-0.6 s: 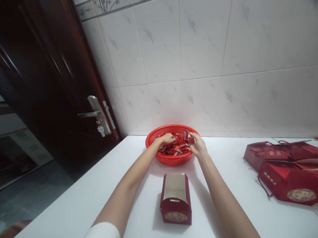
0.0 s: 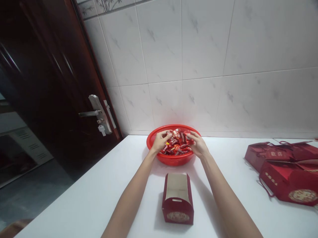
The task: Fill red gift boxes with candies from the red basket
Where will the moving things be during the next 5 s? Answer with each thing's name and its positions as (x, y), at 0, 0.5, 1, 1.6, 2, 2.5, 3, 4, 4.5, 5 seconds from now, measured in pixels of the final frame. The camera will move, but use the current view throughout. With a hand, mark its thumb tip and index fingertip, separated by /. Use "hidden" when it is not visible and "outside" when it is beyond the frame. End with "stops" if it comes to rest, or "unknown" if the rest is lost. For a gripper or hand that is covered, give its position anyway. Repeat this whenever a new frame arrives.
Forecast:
dark red gift box with gold emblem and rounded flaps: (178, 199) (178, 199) (178, 199) (173, 210) (183, 198) (181, 192) (177, 188) (177, 186) (176, 187) (181, 191)
handful of red-wrapped candies: (187, 138) (185, 137) (185, 134) (192, 145) (185, 165) (181, 184) (181, 182) (176, 191) (176, 197) (176, 197)
left hand: (175, 134)/(173, 135) (176, 136)/(177, 132) (174, 138)/(175, 133) (173, 190)/(173, 194) (167, 187)/(179, 177) (171, 202)/(177, 171) (170, 199)/(174, 163) (169, 196)/(172, 163) (167, 199)/(169, 164) (174, 182)/(174, 163)
right hand: (186, 134)/(189, 132) (185, 135)/(188, 131) (186, 131)/(189, 127) (195, 140)/(195, 132) (190, 158)/(186, 147) (182, 184)/(172, 183) (186, 182)/(178, 185) (187, 183)/(181, 184) (192, 206)/(187, 206) (192, 196)/(193, 195)

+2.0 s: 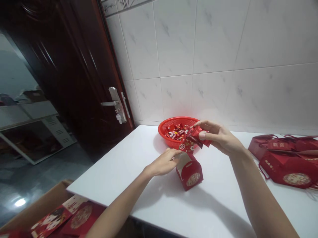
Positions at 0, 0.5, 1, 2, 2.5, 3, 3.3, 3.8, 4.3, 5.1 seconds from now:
dark red gift box with gold emblem and rounded flaps: (189, 171) (188, 166) (184, 163) (184, 161) (184, 162) (188, 165) (188, 167) (185, 169) (187, 172) (193, 168)
handful of red-wrapped candies: (194, 138) (190, 152) (189, 153) (185, 161) (185, 164) (185, 164) (185, 164) hidden hidden hidden
left hand: (177, 161)/(187, 155) (180, 170)/(185, 149) (179, 168)/(183, 143) (179, 166)/(182, 143) (177, 168)/(179, 144) (183, 157)/(182, 145) (188, 157)/(185, 144) (183, 155)/(183, 155) (180, 157)/(184, 160) (193, 162)/(190, 158)
right hand: (198, 134)/(195, 128) (190, 154)/(183, 152) (193, 155)/(187, 156) (193, 157)/(189, 158) (197, 172)/(193, 172) (197, 166)/(198, 166) (194, 172)/(198, 174) (191, 175)/(191, 164) (194, 167)/(194, 161) (198, 163)/(197, 155)

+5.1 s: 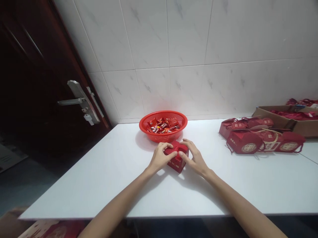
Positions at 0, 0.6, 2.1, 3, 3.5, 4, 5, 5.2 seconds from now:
dark red gift box with gold emblem and rounded flaps: (176, 157) (179, 156) (291, 142) hidden hidden hidden hidden hidden
tall red gift box with oval window: hidden hidden hidden outside outside (33, 156) (162, 152) (162, 151)
left hand: (175, 152)/(173, 149) (176, 150)/(177, 148) (180, 156)/(182, 158) unknown
right hand: (180, 152)/(179, 144) (175, 157)/(178, 147) (270, 135)/(279, 128) (166, 228)/(150, 213) (165, 228)/(149, 214) (162, 215)/(150, 188) (168, 162)/(168, 149) (169, 161)/(168, 150)

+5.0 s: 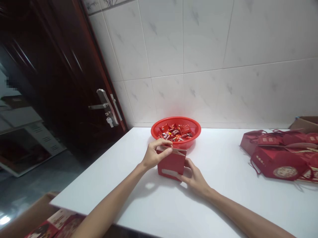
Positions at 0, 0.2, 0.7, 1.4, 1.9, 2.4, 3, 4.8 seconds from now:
bunch of red and gold wrapped candies: hidden hidden hidden hidden hidden hidden (171, 122) (186, 121)
left hand: (171, 148)/(172, 145) (172, 143)/(173, 141) (169, 127)/(168, 128) (170, 131)/(172, 131) (172, 142)/(172, 137) (171, 142)/(172, 138) (177, 129)/(174, 125) unknown
right hand: (177, 174)/(178, 159) (178, 172)/(177, 159) (176, 175)/(176, 157) (176, 176)/(175, 154) (177, 176)/(175, 154) (176, 177)/(175, 155) (181, 175)/(177, 155) (186, 119)/(188, 119)

